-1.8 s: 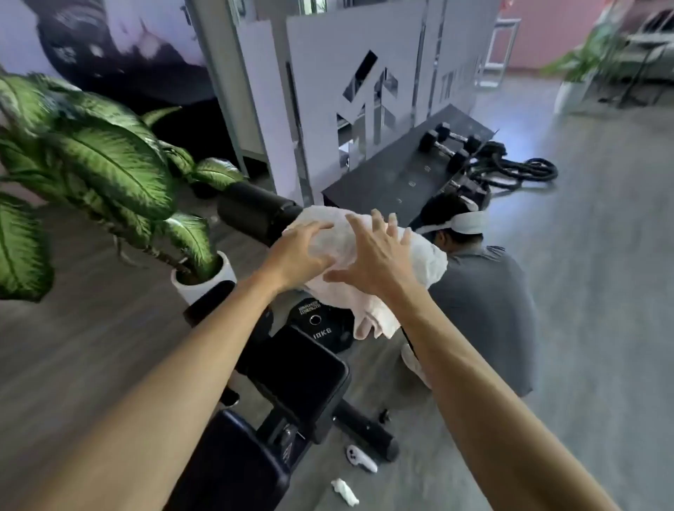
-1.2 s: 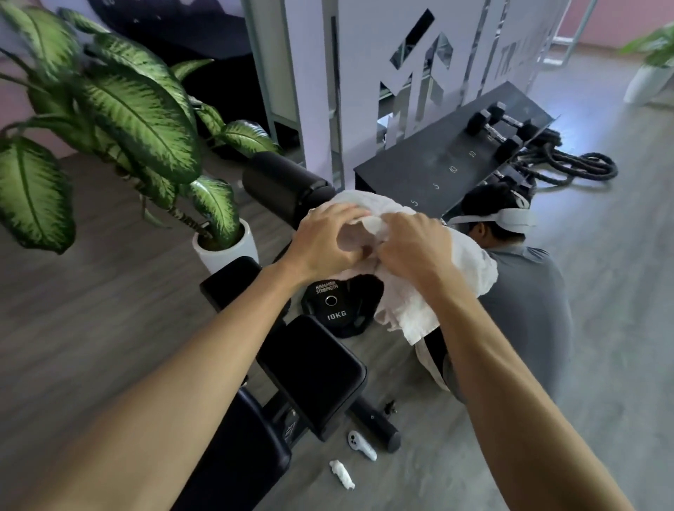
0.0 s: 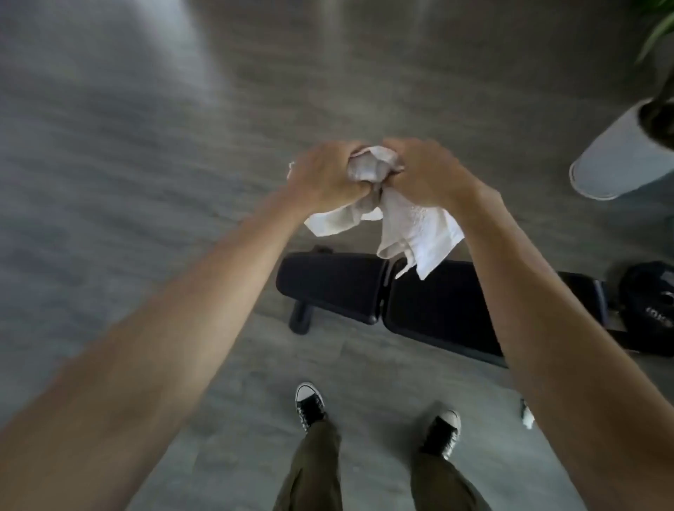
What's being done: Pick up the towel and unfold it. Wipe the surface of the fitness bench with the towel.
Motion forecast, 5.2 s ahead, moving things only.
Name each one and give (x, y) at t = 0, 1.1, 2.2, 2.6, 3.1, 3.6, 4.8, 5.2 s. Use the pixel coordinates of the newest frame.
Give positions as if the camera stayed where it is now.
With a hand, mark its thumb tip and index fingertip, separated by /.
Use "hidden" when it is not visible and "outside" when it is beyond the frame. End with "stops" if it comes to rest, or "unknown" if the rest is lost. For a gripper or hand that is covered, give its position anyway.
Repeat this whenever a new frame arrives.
white towel: (388, 205) (318, 280) (390, 256) (419, 287) (451, 282) (479, 282) (545, 299) (568, 332)
left hand: (374, 187)/(381, 158) (309, 307)/(302, 281) (386, 246)/(387, 244) (408, 308)/(407, 280) (440, 283)/(441, 261) (470, 283)/(471, 261) (539, 309)/(541, 283) (563, 353)/(566, 324)
right hand: (389, 178)/(380, 166) (307, 308)/(302, 289) (399, 239)/(401, 237) (407, 308)/(410, 294) (444, 286)/(446, 271) (475, 285)/(474, 270) (538, 309)/(540, 290) (566, 355)/(561, 340)

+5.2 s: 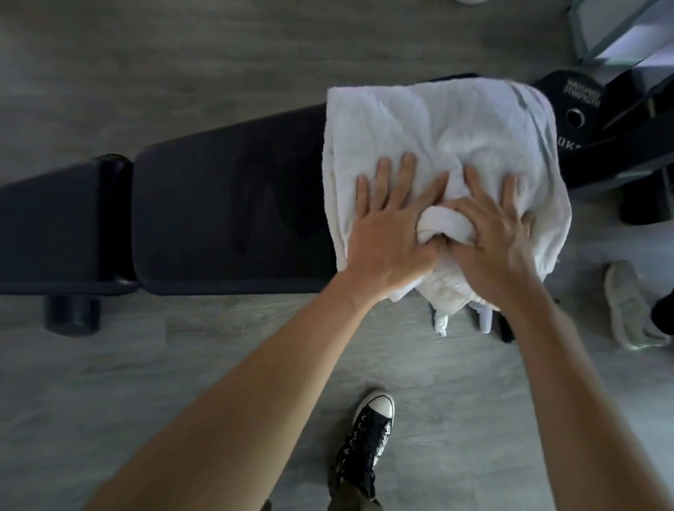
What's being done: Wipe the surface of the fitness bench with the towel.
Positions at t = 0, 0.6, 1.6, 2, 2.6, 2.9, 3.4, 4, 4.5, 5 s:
white towel: (444, 184) (444, 193) (271, 205) (356, 136) (389, 160) (440, 149) (274, 192) outside (44, 177) (159, 151)
left hand: (443, 228)/(440, 171) (433, 250)/(435, 191) (281, 270)/(263, 208) (346, 142)/(341, 93) (390, 194)/(377, 135) (455, 183)/(446, 126) (259, 239)/(251, 186) outside (36, 202)/(38, 167) (161, 175)/(160, 133)
right hand: (448, 231)/(437, 205) (435, 251)/(436, 229) (268, 269)/(272, 244) (353, 142)/(351, 119) (391, 188)/(392, 162) (454, 176)/(457, 150) (257, 247)/(268, 223) outside (52, 207)/(63, 184) (170, 181)/(181, 162)

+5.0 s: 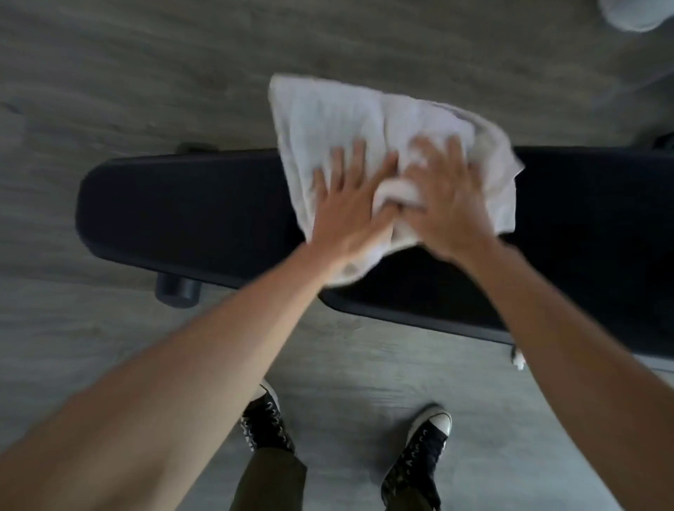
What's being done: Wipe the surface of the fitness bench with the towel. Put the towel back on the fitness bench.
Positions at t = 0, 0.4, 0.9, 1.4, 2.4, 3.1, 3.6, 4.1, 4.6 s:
white towel: (390, 169) (434, 219) (533, 190) outside outside hidden hidden hidden hidden
left hand: (392, 197)/(393, 148) (423, 253)/(426, 202) (523, 191)/(529, 146) outside outside unknown
right hand: (397, 204)/(399, 181) (435, 259)/(441, 247) (536, 196)/(535, 187) outside outside unknown

